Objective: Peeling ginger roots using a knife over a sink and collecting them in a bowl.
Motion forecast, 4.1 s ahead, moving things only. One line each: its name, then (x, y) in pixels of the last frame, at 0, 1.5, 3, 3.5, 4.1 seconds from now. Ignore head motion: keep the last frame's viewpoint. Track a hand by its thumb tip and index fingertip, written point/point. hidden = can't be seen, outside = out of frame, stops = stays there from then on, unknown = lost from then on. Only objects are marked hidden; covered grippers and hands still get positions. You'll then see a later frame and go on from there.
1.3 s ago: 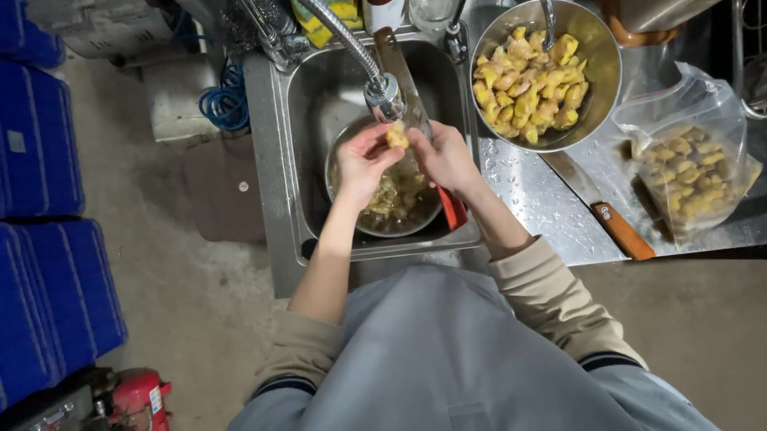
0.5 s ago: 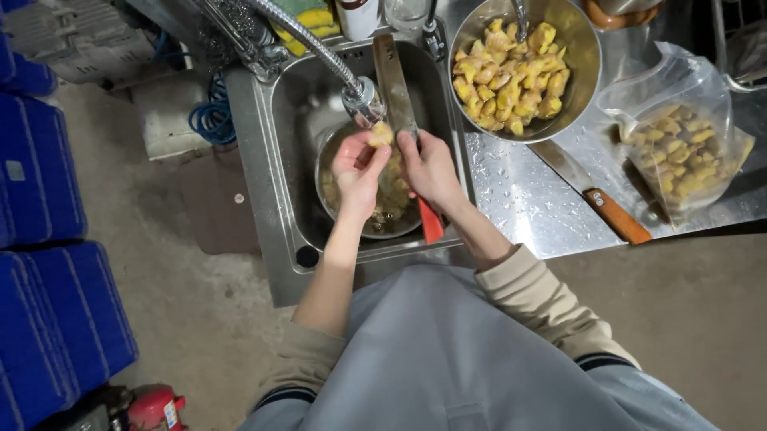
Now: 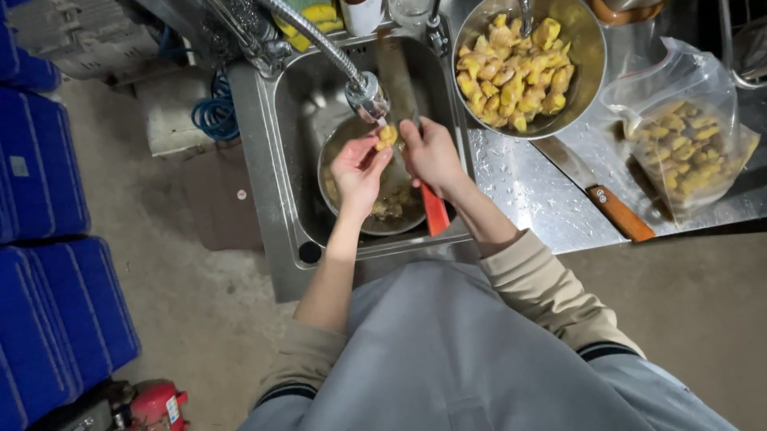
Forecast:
red-handled knife: (411, 129) (424, 151) (433, 173) (423, 162) (396, 191)
small ginger piece: (386, 136) (389, 121) hidden hidden hidden
knobby ginger piece: hidden hidden hidden (383, 172) (386, 148)
left hand: (393, 150)/(379, 140) (389, 132)/(385, 123) (395, 198)/(386, 160) (383, 177)/(392, 147) (403, 164)/(396, 121)
right hand: (406, 123)/(399, 138) (416, 144)/(412, 149) (424, 174)/(424, 165) (412, 165)/(411, 161) (383, 142)/(383, 124)

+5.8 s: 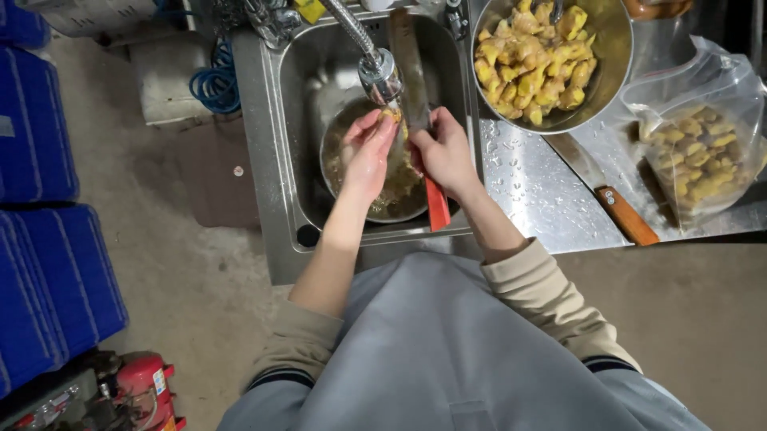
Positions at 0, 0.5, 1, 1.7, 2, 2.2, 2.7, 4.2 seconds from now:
red-handled knife: (418, 122) (411, 116) (424, 119) (433, 116) (427, 124) (425, 123) (419, 118) (430, 118)
left hand: (387, 119)/(381, 115) (389, 119)/(381, 112) (392, 126)/(383, 115) (397, 127)/(392, 110) (402, 130)/(392, 107) (403, 134)/(393, 109) (391, 117)/(381, 102) (406, 123)/(400, 103)
right hand: (414, 130)/(417, 129) (403, 117)/(403, 143) (415, 114)/(413, 135) (426, 113)/(421, 127) (419, 127)/(417, 140) (414, 124)/(412, 139) (407, 119)/(407, 129) (421, 110)/(415, 117)

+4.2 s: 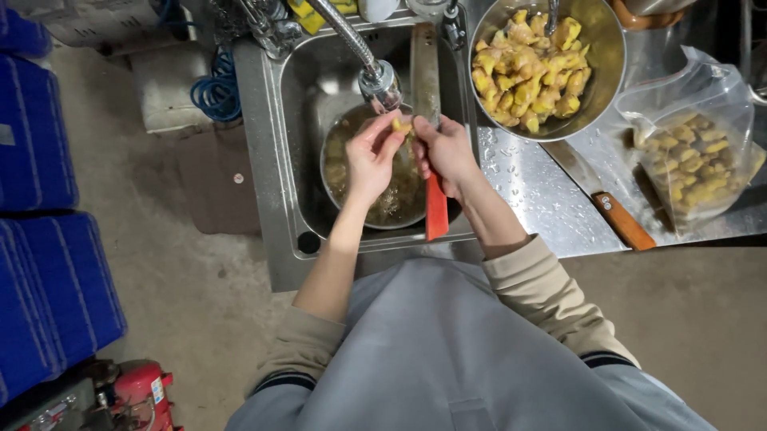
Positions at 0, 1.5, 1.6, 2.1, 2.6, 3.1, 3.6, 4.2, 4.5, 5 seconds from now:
red-handled knife: (428, 127) (416, 178) (414, 176) (434, 160) (423, 122) (421, 117) (420, 125) (420, 146) (393, 142) (399, 137)
yellow ginger piece: hidden hidden hidden (382, 157) (398, 127) (402, 118) (393, 117) (386, 120) stops
left hand: (404, 132)/(398, 112) (395, 191)/(385, 159) (377, 191)/(372, 168) (381, 125)/(389, 135) (399, 138)/(398, 112) (406, 123)/(400, 108) (399, 122)/(393, 109) (386, 118)/(380, 112) (382, 122)/(379, 115) (396, 121)/(396, 112)
right hand: (419, 119)/(413, 126) (405, 175)/(408, 166) (401, 178)/(402, 167) (422, 153)/(422, 152) (402, 132)/(410, 138) (406, 113)/(403, 123) (415, 115)/(407, 134) (425, 129)/(414, 165) (399, 154)/(397, 122) (405, 150)/(399, 116)

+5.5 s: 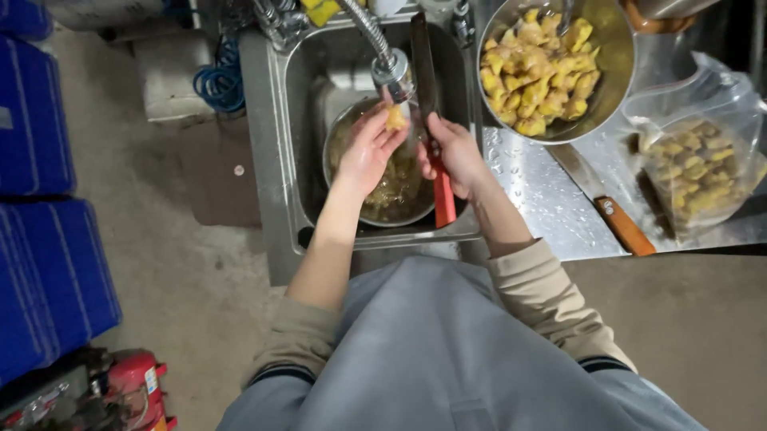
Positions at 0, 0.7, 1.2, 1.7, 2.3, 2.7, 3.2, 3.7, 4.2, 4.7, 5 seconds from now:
red-handled knife: (430, 120) (434, 128) (447, 122) (444, 169) (610, 143) (625, 140) (519, 188) (422, 182) (407, 178) stops
yellow ginger piece: (394, 117) (407, 115) (400, 115) (496, 75) hidden hidden hidden hidden hidden hidden hidden
branched ginger piece: hidden hidden hidden hidden hidden hidden hidden (382, 151) (392, 131) (387, 124) (402, 118)
left hand: (388, 111)/(390, 102) (409, 124)/(398, 102) (393, 119)/(399, 97) (496, 88)/(494, 61) (415, 195)/(408, 146) (405, 154)/(394, 133) (387, 176)/(391, 153) (370, 128)/(381, 117) (390, 123)/(379, 90) (374, 103)/(388, 111) (398, 112)/(401, 112)
right hand: (430, 114)/(418, 123) (432, 122)/(424, 142) (449, 115)/(434, 128) (433, 171)/(438, 172) (605, 141)/(594, 132) (612, 145)/(602, 128) (522, 201)/(515, 187) (421, 191)/(425, 174) (403, 117)/(401, 115) (418, 110)/(414, 105) (411, 100)/(402, 116)

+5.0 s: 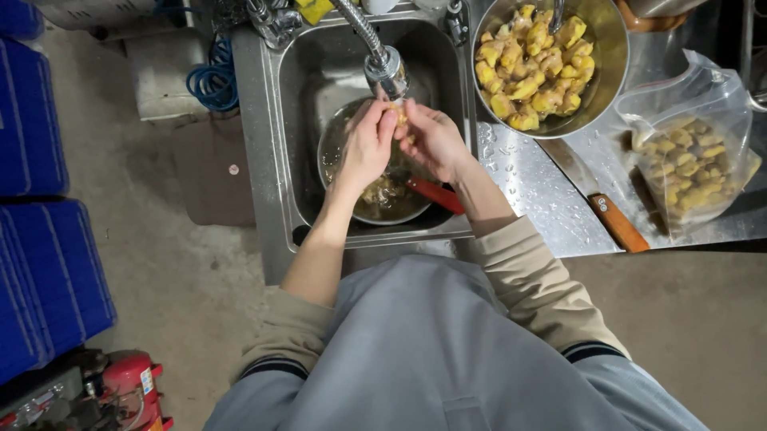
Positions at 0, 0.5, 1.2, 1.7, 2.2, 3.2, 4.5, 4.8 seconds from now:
red-handled knife: (403, 177) (403, 177) (403, 177) (409, 179) (452, 169) (426, 118) (434, 113) (447, 115)
left hand: (392, 110)/(395, 110) (383, 98)/(387, 115) (380, 86)/(387, 111) (397, 120)/(388, 109) (380, 112)/(379, 100) (399, 121)/(384, 102) (409, 116)/(411, 97) (401, 123)/(400, 103)
right hand: (406, 98)/(396, 114) (409, 102)/(403, 110) (389, 112)/(386, 111) (413, 197)/(402, 166) (454, 172)/(443, 162) (419, 111)/(412, 123) (418, 102)/(418, 124) (429, 108)/(429, 117)

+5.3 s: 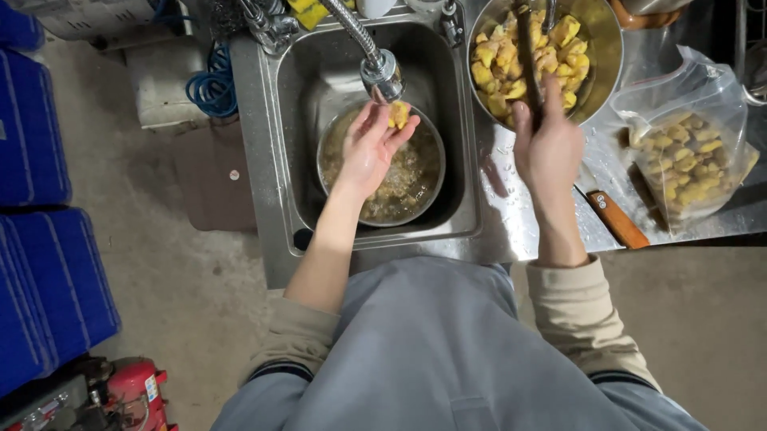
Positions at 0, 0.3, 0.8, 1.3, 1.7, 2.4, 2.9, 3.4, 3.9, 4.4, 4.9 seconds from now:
red-handled knife: (535, 105) (425, 152) (398, 140) (393, 137) (413, 148) (395, 139) (399, 137) (417, 140) (423, 130) (423, 130) (450, 196)
branched ginger piece: (398, 114) (393, 119) (389, 121) (385, 123) (381, 125) hidden hidden (393, 122) (391, 113) (394, 118) (422, 171)
left hand: (384, 112)/(394, 104) (382, 113)/(383, 103) (387, 120)/(377, 108) (378, 128)/(369, 116) (379, 124)/(373, 106) (386, 128)/(377, 120) (391, 123)/(381, 117) (384, 121)/(379, 105) (381, 108)/(384, 105) (384, 112)/(391, 125) (416, 158)/(433, 184)
right hand: (515, 105)/(523, 88) (428, 135)/(417, 129) (400, 150)/(404, 117) (396, 147)/(390, 109) (414, 129)/(408, 108) (394, 149)/(392, 118) (399, 148)/(397, 117) (422, 120)/(411, 113) (422, 133)/(408, 131) (423, 134)/(410, 121) (453, 167)/(460, 167)

